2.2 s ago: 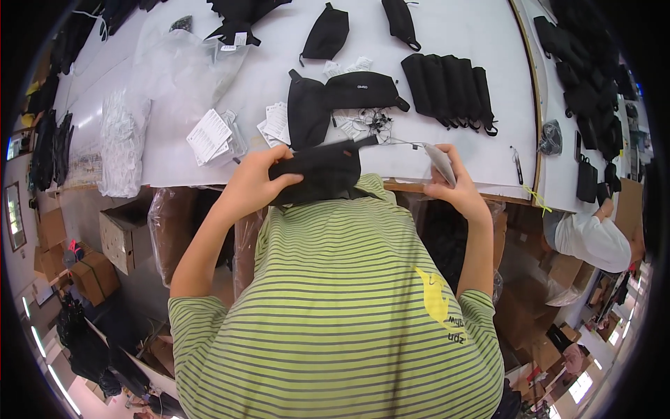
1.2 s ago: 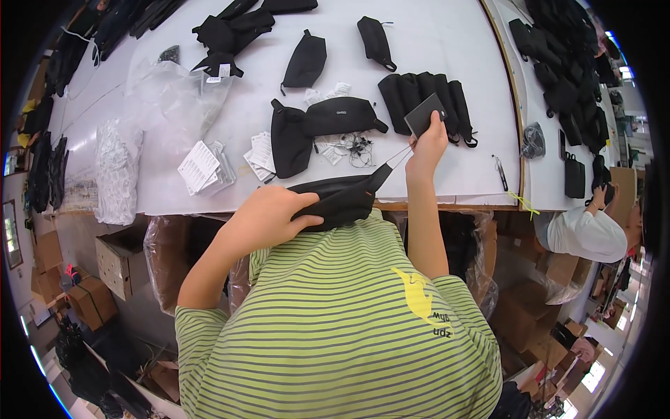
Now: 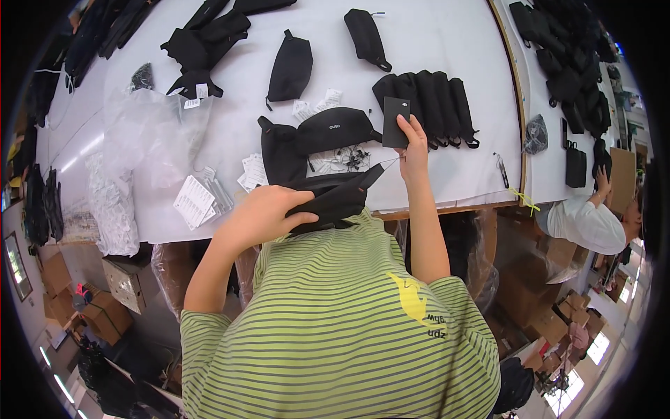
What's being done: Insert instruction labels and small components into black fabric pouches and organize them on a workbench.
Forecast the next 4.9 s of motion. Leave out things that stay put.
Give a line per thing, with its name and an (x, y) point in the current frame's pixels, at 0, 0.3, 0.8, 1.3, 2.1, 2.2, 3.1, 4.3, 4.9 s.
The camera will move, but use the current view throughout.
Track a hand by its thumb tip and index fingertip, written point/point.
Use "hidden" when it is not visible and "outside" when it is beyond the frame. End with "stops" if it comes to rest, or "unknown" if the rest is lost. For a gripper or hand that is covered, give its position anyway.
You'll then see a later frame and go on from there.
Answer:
black fabric pouch: (330, 200) (336, 185) (327, 194) (342, 164) (266, 189) (259, 203) (246, 233) (254, 199) (312, 209)
dark hang tag: (396, 123) (349, 145) hidden hidden hidden hidden hidden hidden hidden
left hand: (316, 219)/(305, 204) (320, 208)/(314, 194) (323, 139)/(321, 136) (318, 126)/(312, 114) (273, 196)/(288, 176) (267, 203)/(289, 193) (241, 221)/(254, 231) (244, 196)/(257, 171) (308, 221)/(315, 190)
right hand: (400, 119)/(397, 115) (359, 153)/(366, 166) (342, 215)/(358, 205) (361, 187)/(380, 184) (318, 232)/(326, 227) (316, 239)/(323, 232) (328, 247)/(330, 244) (347, 257)/(327, 219) (339, 176)/(340, 153)

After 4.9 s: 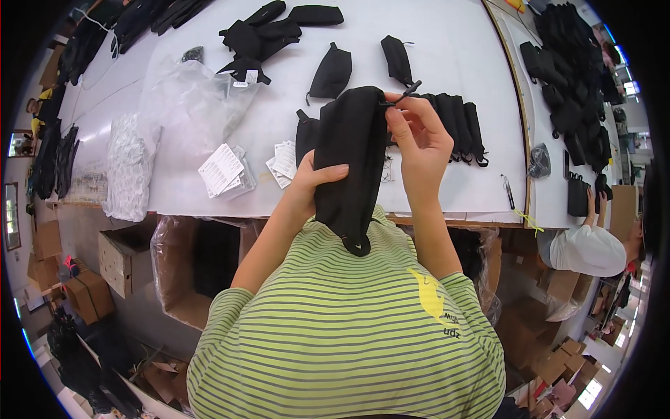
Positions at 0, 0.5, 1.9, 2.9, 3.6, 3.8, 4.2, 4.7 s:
black fabric pouch: (349, 164) (352, 175) (317, 138) (369, 154) (486, 131) stops
thin black tag string: hidden hidden hidden hidden hidden (390, 182) (401, 161) (407, 144)
left hand: (347, 166)/(354, 148) (346, 168)/(359, 153) (310, 86)/(328, 88) (334, 132)/(333, 125) (296, 171)/(285, 158) (280, 178)/(273, 163) (278, 179)/(271, 174) (282, 169)/(272, 167)
right hand: (387, 112)/(389, 97) (396, 122)/(406, 121) (334, 203)/(342, 196) (394, 164)/(387, 154) (447, 144)/(450, 141) (391, 186)/(396, 183) (407, 158)/(410, 160) (421, 129)/(420, 116)

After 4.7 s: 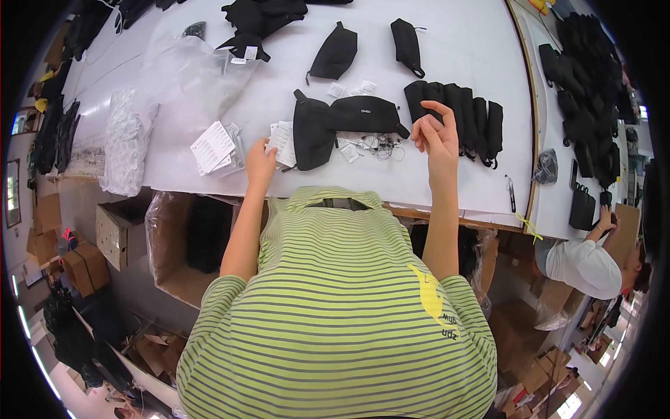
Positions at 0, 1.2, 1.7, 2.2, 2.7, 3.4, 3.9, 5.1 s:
black fabric pouch: (313, 132) (313, 132) (313, 132) (313, 132) (313, 132) (312, 134) (320, 170) hidden
dark hang tag: (281, 141) (327, 165) (332, 166) (323, 179) (324, 199) (350, 155) (337, 156) (340, 155)
thin black tag string: (406, 134) (381, 137) (361, 143) (347, 159) (338, 156) (345, 136) hidden hidden
left hand: (277, 149)/(268, 145) (315, 164)/(309, 147) (332, 176)/(330, 160) (325, 177)/(325, 169) (333, 153)/(331, 150) (302, 97)/(302, 99) (316, 165)/(320, 160) (331, 178)/(332, 178)
right hand: (422, 120)/(423, 106) (389, 137)/(391, 116) (363, 153)/(368, 136) (350, 162)/(354, 152) (343, 162)/(341, 165) (350, 139)/(349, 143) (327, 168)/(329, 162) (341, 169)/(342, 170)

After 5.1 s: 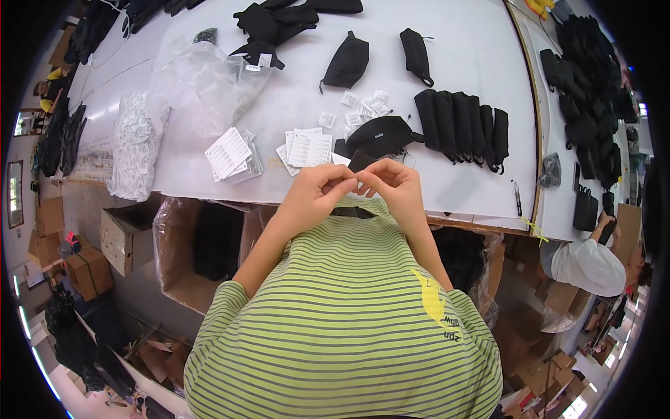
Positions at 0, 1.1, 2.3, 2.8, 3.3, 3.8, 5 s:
black fabric pouch: hidden (391, 173) (356, 216) (361, 221) (346, 214) (339, 213) (366, 216)
dark hang tag: (361, 161) (427, 191) hidden hidden (391, 235) (438, 192) (398, 155)
thin black tag string: hidden (436, 182) hidden hidden hidden (401, 191) hidden
left hand: (353, 184)/(353, 184) (384, 200)/(387, 182) (346, 225)/(355, 212) (343, 237)/(359, 228) (335, 231)/(339, 224) (322, 211)/(314, 210) (351, 221)/(345, 209)
right hand: (362, 176)/(363, 176) (436, 199)/(433, 202) (377, 217)/(382, 212) (381, 210)/(384, 204) (390, 237)/(377, 219) (453, 186)/(443, 177) (407, 159)/(402, 164)

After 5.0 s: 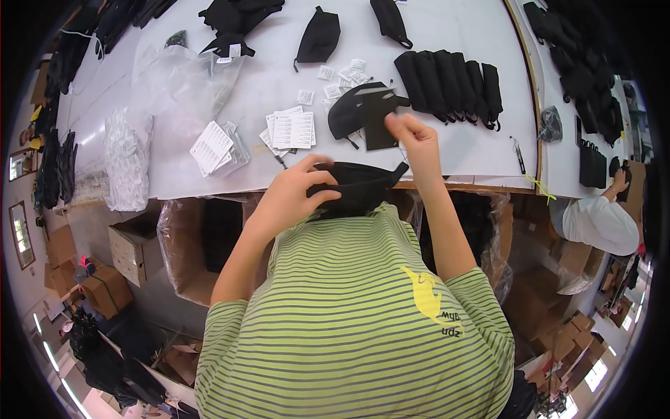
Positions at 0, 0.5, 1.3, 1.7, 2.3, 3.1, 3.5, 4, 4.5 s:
black fabric pouch: (354, 189) (360, 191) (371, 135) (300, 95) (337, 112) (294, 87) (324, 100) (351, 106) (524, 91)
left hand: (336, 196)/(329, 184) (352, 173)/(353, 170) (357, 125)/(357, 111) (314, 119)/(308, 100) (339, 122)/(342, 112) (286, 86)/(294, 79) (306, 105)/(316, 97) (317, 114)/(310, 107) (293, 147)/(269, 128)
right hand: (386, 123)/(383, 130) (372, 200)/(382, 190) (382, 166)/(390, 158) (352, 143)/(357, 131) (384, 77)/(387, 69) (345, 145)/(351, 131) (346, 135)/(360, 105) (394, 128)/(402, 118) (520, 116)/(522, 122)

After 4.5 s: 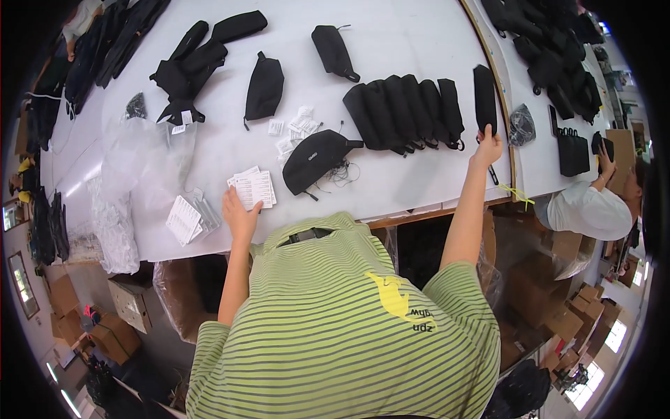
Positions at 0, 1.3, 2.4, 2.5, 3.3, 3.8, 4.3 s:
black fabric pouch: (485, 101) (462, 117) stops
black fabric pouch with logo: (315, 159) (315, 159) (315, 159) (315, 159) (304, 154) (313, 176) (312, 227)
dark hang tag: (249, 190) (259, 195) (301, 237) (301, 238) (369, 228) (335, 228) (324, 241)
thin black tag string: hidden (352, 160) (303, 206) (303, 207) (377, 205) (338, 201) hidden
left hand: (259, 201)/(233, 187) (246, 198)/(251, 186) (290, 230)/(296, 214) (289, 226)/(296, 212) (350, 146)/(352, 141) (295, 186)/(289, 182) (315, 212)/(323, 214)
right hand: (485, 124)/(488, 129) (355, 161)/(356, 162) (306, 206)/(311, 204) (307, 208)/(311, 205) (391, 202)/(386, 207) (345, 194)/(347, 202) (314, 214)/(320, 215)

